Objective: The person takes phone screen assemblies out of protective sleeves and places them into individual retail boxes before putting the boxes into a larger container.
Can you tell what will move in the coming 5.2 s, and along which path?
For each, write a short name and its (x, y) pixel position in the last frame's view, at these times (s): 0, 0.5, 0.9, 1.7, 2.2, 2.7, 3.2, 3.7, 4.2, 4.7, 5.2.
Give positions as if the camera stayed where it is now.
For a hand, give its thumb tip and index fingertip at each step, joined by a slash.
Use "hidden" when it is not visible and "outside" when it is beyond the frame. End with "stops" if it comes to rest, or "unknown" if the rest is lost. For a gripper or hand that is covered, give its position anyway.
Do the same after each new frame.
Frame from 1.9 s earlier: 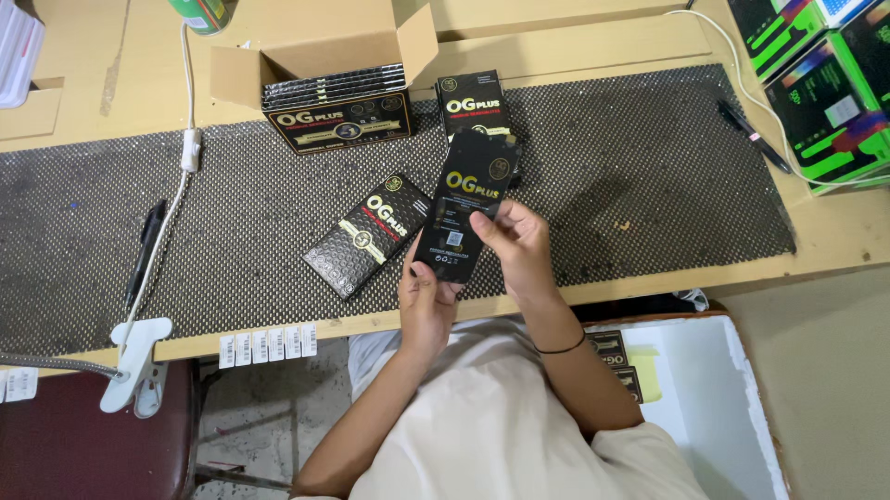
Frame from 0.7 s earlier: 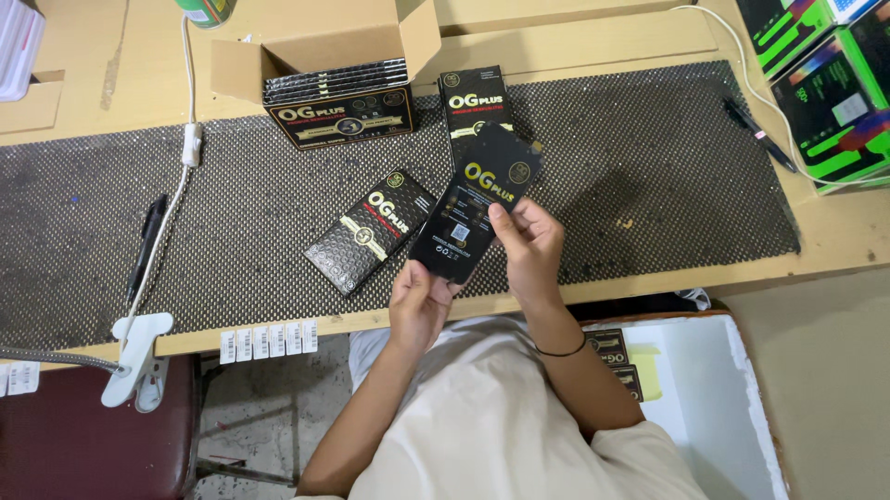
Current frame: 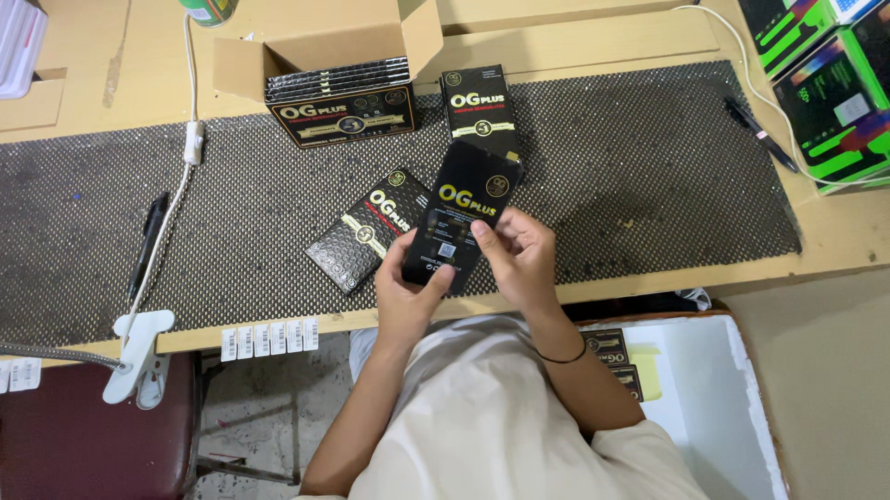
phone screen assembly: (463, 217) (453, 230) (450, 234) (439, 250) (430, 260) (380, 252) (264, 287) (307, 283) (456, 264) (476, 256) (538, 197)
white barcode sticker: (310, 333) (310, 333) (310, 333) (310, 333) (310, 333) (310, 333) (359, 311) (413, 287) (471, 261) (483, 244) (563, 183)
left hand: (453, 266)/(427, 232) (434, 257)/(438, 271) (431, 257)/(433, 289) (405, 252)/(420, 278) (389, 254)/(416, 277) (394, 299)/(401, 230) (297, 311)/(246, 284) (356, 328)/(291, 269) (464, 303)/(443, 238) (486, 304)/(461, 238) (442, 248)/(376, 183)
right hand: (477, 226)/(482, 240) (478, 231)/(476, 239) (476, 232)/(472, 239) (464, 247)/(459, 250) (448, 256)/(441, 256) (428, 302)/(395, 266) (328, 355)/(334, 337) (371, 274)/(388, 275) (463, 259)/(469, 234) (473, 242)/(495, 216) (573, 191)/(627, 139)

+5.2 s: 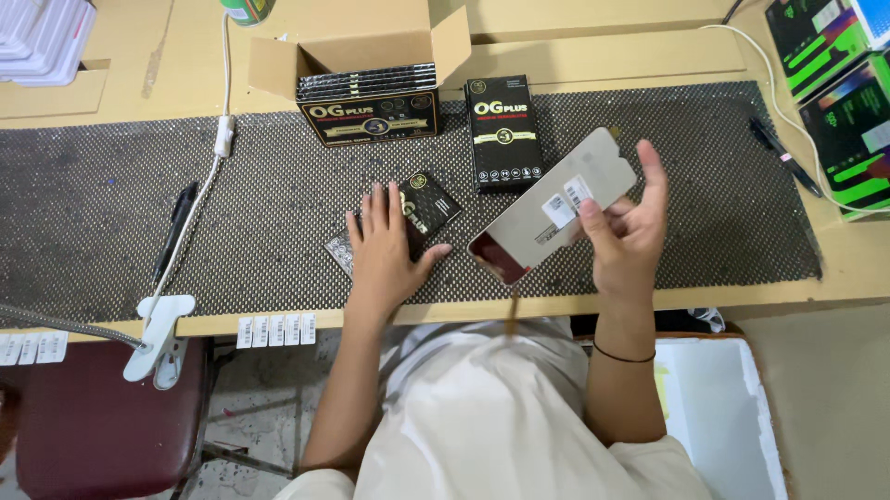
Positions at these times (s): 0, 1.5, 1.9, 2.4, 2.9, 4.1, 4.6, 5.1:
black OG Plus bubble sleeve: (395, 228) (455, 210) (355, 45) hidden hidden hidden hidden hidden
black OG Plus bubble sleeve: (503, 132) (503, 132) (503, 132) (503, 132) (504, 196) (396, 214) stops
phone screen assembly: hidden hidden hidden hidden hidden (576, 213) (544, 259) (538, 254)
left hand: (455, 251)/(395, 183) (421, 206)/(436, 180) (350, 49)/(374, 16) (484, 116)/(453, 148) (457, 231)/(466, 204) (468, 254)/(441, 187) (493, 327)/(499, 283) (506, 302)/(509, 287)
right hand: (588, 201)/(646, 152) (504, 227)/(527, 184) (515, 219)/(533, 185) (522, 215)/(540, 186) (555, 205)/(600, 161) (655, 173)/(632, 207) (595, 243)/(578, 245) (573, 235)/(564, 230)

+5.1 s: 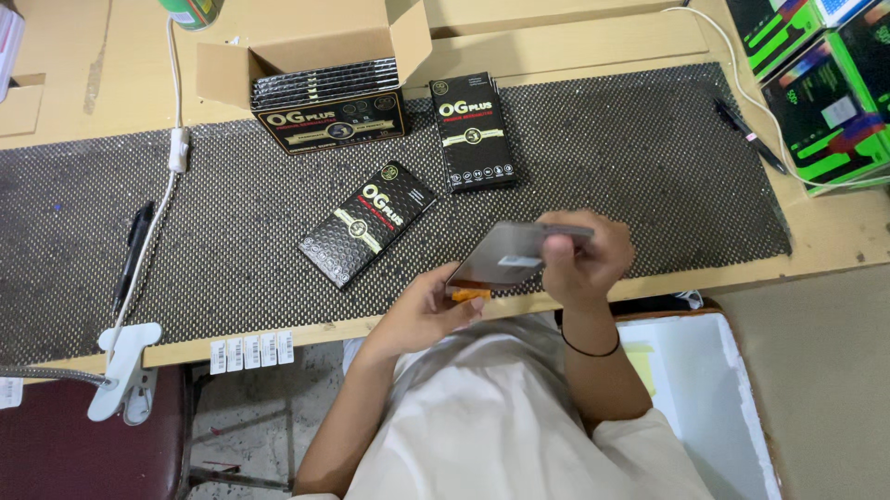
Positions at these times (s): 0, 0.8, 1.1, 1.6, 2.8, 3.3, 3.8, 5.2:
phone screen assembly: (515, 256) (492, 206) (494, 207) (492, 206) (550, 165) (550, 165) (536, 172) (451, 220)
left hand: (487, 306)/(488, 289) (474, 295)/(489, 312) (461, 299)/(488, 304) (493, 307)/(489, 306) (492, 356)/(489, 344) (494, 354)/(486, 346) (495, 354)/(482, 338) (388, 279)/(423, 252)
right hand: (547, 237)/(539, 231) (479, 264)/(498, 186) (471, 273)/(499, 185) (465, 271)/(508, 182) (526, 204)/(559, 151) (518, 209)/(557, 150) (513, 213)/(550, 153) (483, 256)/(468, 212)

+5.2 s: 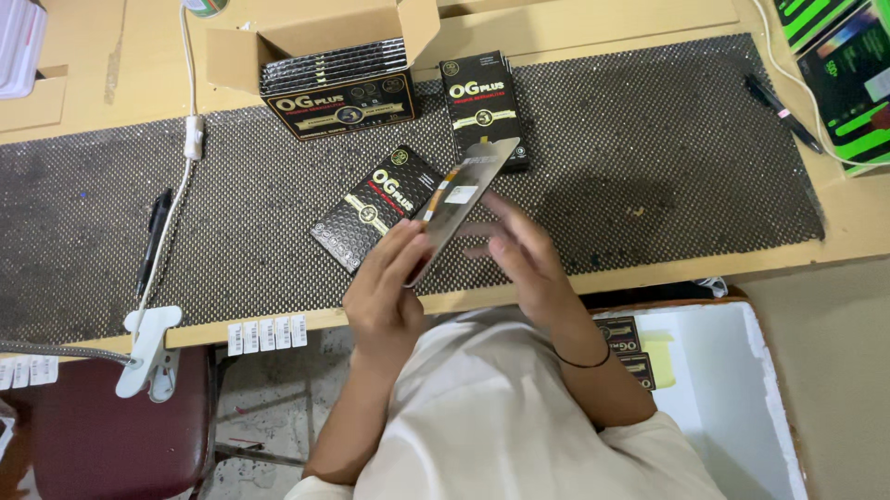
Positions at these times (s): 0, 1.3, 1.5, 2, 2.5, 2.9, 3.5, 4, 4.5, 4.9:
phone screen assembly: (458, 206) (471, 208) (476, 212) (466, 231) (436, 247) (432, 244) (488, 292) (487, 277) (463, 289) (455, 287)
clear printed protective film: hidden (526, 267) (527, 266) (506, 298) (461, 316) (459, 313) (491, 263) (487, 247) (455, 265) (447, 265)
left hand: (395, 266)/(430, 238) (462, 296)/(410, 220) (461, 303)/(415, 223) (429, 317)/(408, 249) (400, 319)/(380, 237) (396, 314)/(375, 238) (437, 287)/(451, 276) (413, 257)/(433, 266) (391, 256)/(408, 277) (381, 252)/(394, 278)
right hand: (491, 242)/(477, 198) (600, 208)/(594, 201) (595, 199)/(595, 196) (601, 253)/(594, 252) (550, 289)/(551, 284) (542, 281)/(545, 277) (554, 211)/(556, 212) (573, 210)/(580, 217) (544, 234)/(553, 238) (536, 229)/(540, 235)

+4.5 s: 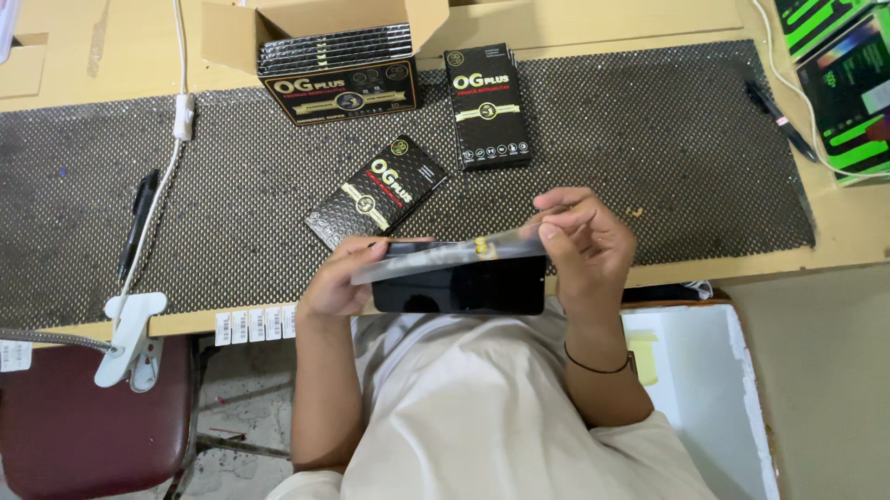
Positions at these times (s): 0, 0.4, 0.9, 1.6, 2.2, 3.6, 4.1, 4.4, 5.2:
phone screen assembly: (459, 281) (451, 278) (446, 282) (460, 220) (460, 196) (445, 166) (461, 172) (464, 176) (464, 179)
clear printed protective film: (452, 256) (444, 256) (435, 265) (469, 219) (460, 196) (445, 166) (461, 172) (464, 176) (464, 179)
left hand: (386, 244)/(403, 266) (375, 240)/(388, 267) (377, 245)/(387, 269) (394, 238)/(414, 220) (400, 231)/(426, 205) (395, 238)/(404, 198) (403, 242)/(413, 203) stops
right hand: (544, 227)/(552, 232) (536, 222)/(540, 228) (527, 233)/(531, 236) (543, 198)/(546, 195) (431, 269)/(421, 262) (442, 229)/(441, 215) (459, 211)/(472, 201) (500, 180)/(480, 198) (478, 197)/(473, 202)

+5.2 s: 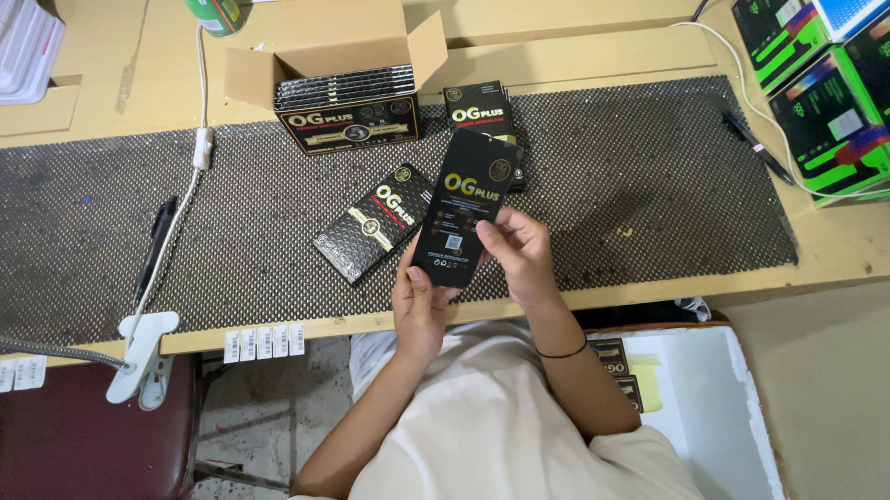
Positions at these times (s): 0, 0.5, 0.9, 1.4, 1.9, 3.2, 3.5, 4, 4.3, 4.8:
black OG Plus bubble sleeve: (373, 224) (373, 224) (373, 224) (373, 224) (373, 224) (373, 224) (373, 224) (406, 234) (428, 244) (440, 226)
phone screen assembly: (466, 208) (472, 253) (505, 291) (338, 268) (281, 274) (463, 252) (478, 256) (533, 182) (543, 177) hidden
clear printed protective film: (466, 208) (472, 253) hidden hidden hidden hidden hidden hidden hidden hidden
white barcode sticker: (296, 340) (296, 340) (296, 340) (296, 340) hidden (472, 234) (491, 246) (558, 182) (571, 180) hidden
left hand: (407, 270)/(416, 236) (399, 267)/(416, 253) (426, 288)/(471, 269) (372, 347)/(316, 258) (326, 339)/(259, 265) (476, 320)/(455, 247) (467, 322)/(466, 254) (451, 265)/(403, 193) (457, 274)/(425, 204) (453, 251)/(421, 187)
right hand: (479, 224)/(475, 230) (510, 236)/(538, 173) (524, 273)/(539, 254) (356, 314)/(356, 291) (327, 342)/(333, 315) (479, 230)/(495, 202) (503, 248)/(494, 214) (566, 187)/(619, 149) (583, 195)/(630, 170) (471, 235)/(476, 200)

